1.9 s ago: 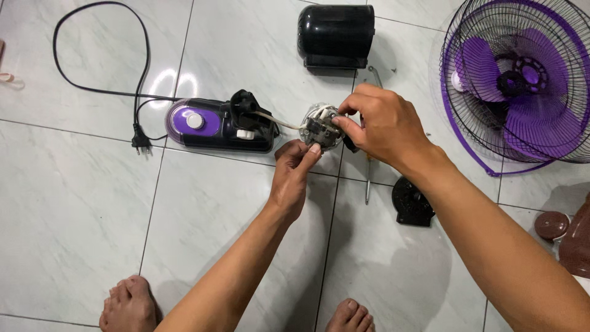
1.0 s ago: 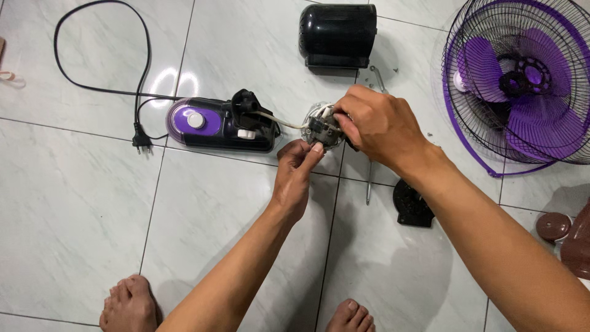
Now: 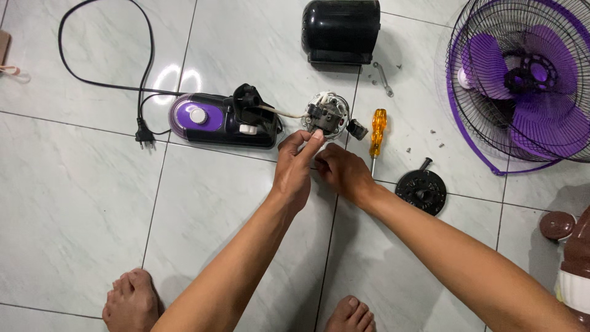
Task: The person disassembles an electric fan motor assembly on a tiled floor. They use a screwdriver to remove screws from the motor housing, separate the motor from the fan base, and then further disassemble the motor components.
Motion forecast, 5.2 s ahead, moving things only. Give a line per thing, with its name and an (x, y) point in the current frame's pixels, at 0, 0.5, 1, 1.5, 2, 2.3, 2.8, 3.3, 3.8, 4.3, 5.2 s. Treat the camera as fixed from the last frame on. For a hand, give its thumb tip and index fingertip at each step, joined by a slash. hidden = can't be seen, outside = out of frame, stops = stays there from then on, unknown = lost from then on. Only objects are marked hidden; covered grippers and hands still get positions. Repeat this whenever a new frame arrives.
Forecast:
metal fan motor assembly: (326, 116) (327, 117) (327, 115) (328, 109) (329, 109) (330, 108) (328, 108) (327, 110) (327, 108) (317, 106) (317, 106)
orange-handled screwdriver: (376, 146) (377, 146) (408, 125) (464, 83) (443, 90) (447, 87) (445, 91) (389, 127) (382, 129) (378, 126) (358, 133)
right hand: (320, 167)/(321, 162) (366, 145)/(385, 121) (402, 126)/(432, 87) (443, 85)/(547, 48) (414, 100)/(510, 61) (417, 100)/(510, 65) (408, 99)/(502, 66) (360, 130)/(393, 110) (357, 144)/(374, 119) (365, 133)/(375, 117) (356, 132)/(352, 123)

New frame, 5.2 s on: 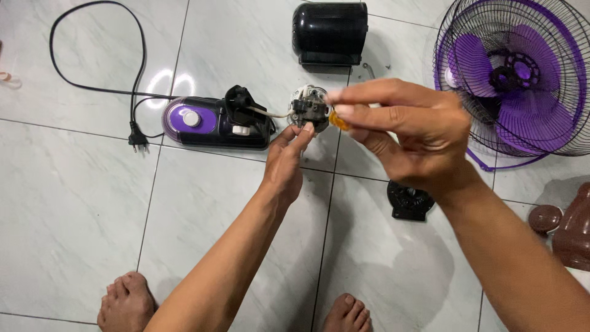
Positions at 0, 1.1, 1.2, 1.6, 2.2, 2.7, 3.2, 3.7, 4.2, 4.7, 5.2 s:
right hand: (344, 126)/(340, 117) (343, 128)/(350, 114) (349, 123)/(350, 115) (340, 112)/(343, 104) (345, 115)/(347, 106) (360, 142)/(364, 131) (349, 143)/(357, 129) (359, 132)/(360, 124) (351, 138)/(360, 117) (356, 123)/(357, 109) (350, 128)/(357, 115)

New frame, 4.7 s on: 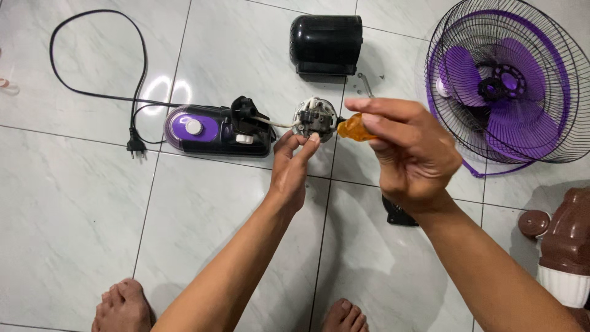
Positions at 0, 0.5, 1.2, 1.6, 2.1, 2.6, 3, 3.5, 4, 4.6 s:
orange-handled screwdriver: (354, 128) (354, 127) (354, 123) (356, 120) (357, 117) (356, 119) (361, 117) (365, 120) (366, 127) (409, 128)
right hand: (361, 135)/(362, 122) (355, 140)/(363, 127) (362, 132)/(363, 124) (364, 136)/(364, 124) (371, 124)/(364, 108) (363, 129)/(365, 111) (369, 135)/(370, 116) (373, 123)/(370, 108) (349, 132)/(377, 109) (403, 127)/(464, 99)

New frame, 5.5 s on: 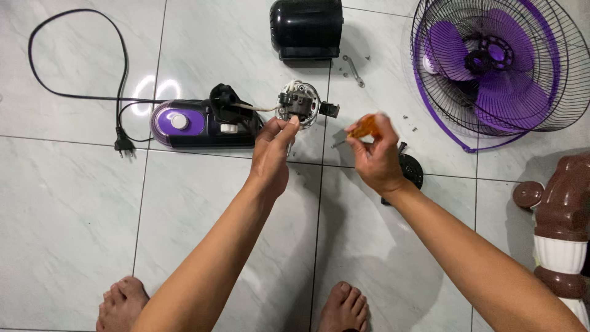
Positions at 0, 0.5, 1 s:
orange-handled screwdriver: (361, 129) (355, 136) (353, 139)
right hand: (350, 138)/(375, 112) (346, 135)/(372, 103) (355, 154)/(351, 140)

